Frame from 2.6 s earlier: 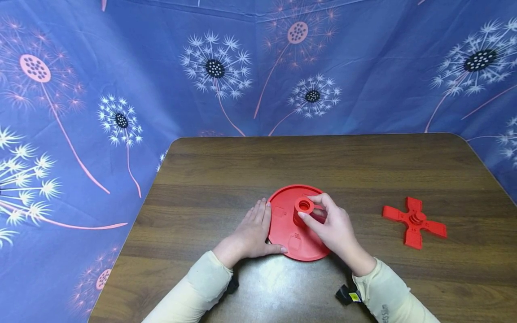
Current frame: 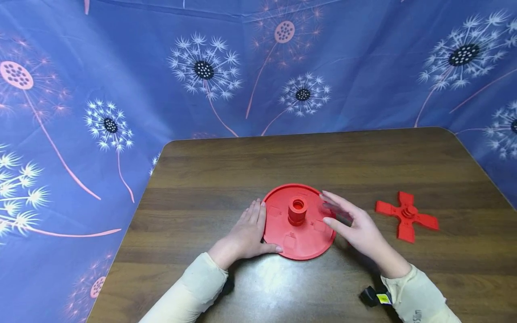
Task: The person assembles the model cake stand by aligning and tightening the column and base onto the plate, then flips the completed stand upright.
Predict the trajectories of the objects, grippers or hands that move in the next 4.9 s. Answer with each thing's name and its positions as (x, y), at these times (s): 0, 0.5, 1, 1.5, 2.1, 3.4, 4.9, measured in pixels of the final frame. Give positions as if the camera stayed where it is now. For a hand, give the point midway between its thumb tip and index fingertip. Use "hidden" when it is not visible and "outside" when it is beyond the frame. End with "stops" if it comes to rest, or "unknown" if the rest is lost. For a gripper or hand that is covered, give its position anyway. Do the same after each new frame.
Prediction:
red cross-shaped base: (407, 214) (407, 214) (407, 214) (403, 215) (391, 210) (308, 203) (293, 200)
right hand: (330, 208) (412, 203) (437, 218) (437, 223) (424, 213) (315, 196) (287, 219)

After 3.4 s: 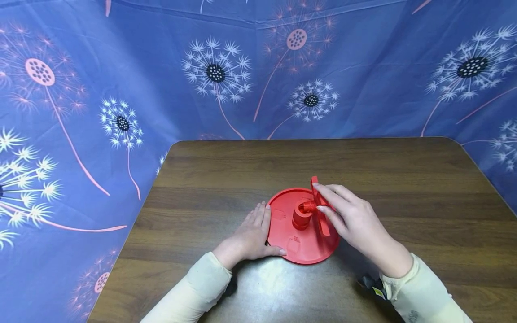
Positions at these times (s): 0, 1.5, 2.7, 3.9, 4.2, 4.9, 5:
red cross-shaped base: (317, 205) (303, 202) (304, 206) stops
right hand: (322, 200) (294, 221) (334, 200) (314, 239) (328, 227) (337, 211) (337, 214)

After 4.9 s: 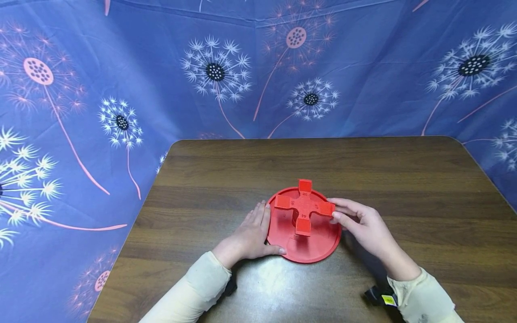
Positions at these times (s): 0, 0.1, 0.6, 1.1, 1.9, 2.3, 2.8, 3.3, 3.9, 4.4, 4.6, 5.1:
right hand: (337, 211) (336, 214) (317, 230) (308, 233) (338, 207) (331, 220) (316, 231) (310, 232) (345, 204) (336, 218) (331, 222) (329, 225)

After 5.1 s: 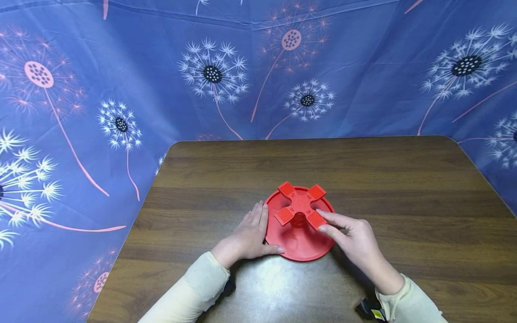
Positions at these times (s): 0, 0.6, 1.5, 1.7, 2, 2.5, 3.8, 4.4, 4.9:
round red plate: (300, 224) (300, 224) (300, 224) (300, 224) (300, 224) (299, 223) (307, 210) (306, 233) (309, 226)
red cylindrical column: (299, 220) (299, 220) (299, 220) (299, 220) (299, 220) (293, 217) (301, 186) hidden hidden
red cross-shaped base: (301, 204) (301, 203) (301, 204) (300, 204) (300, 204) (301, 203) (307, 161) hidden hidden
right hand: (325, 223) (324, 226) (325, 224) (334, 214) (333, 228) (334, 228) (355, 206) (346, 204) (349, 188)

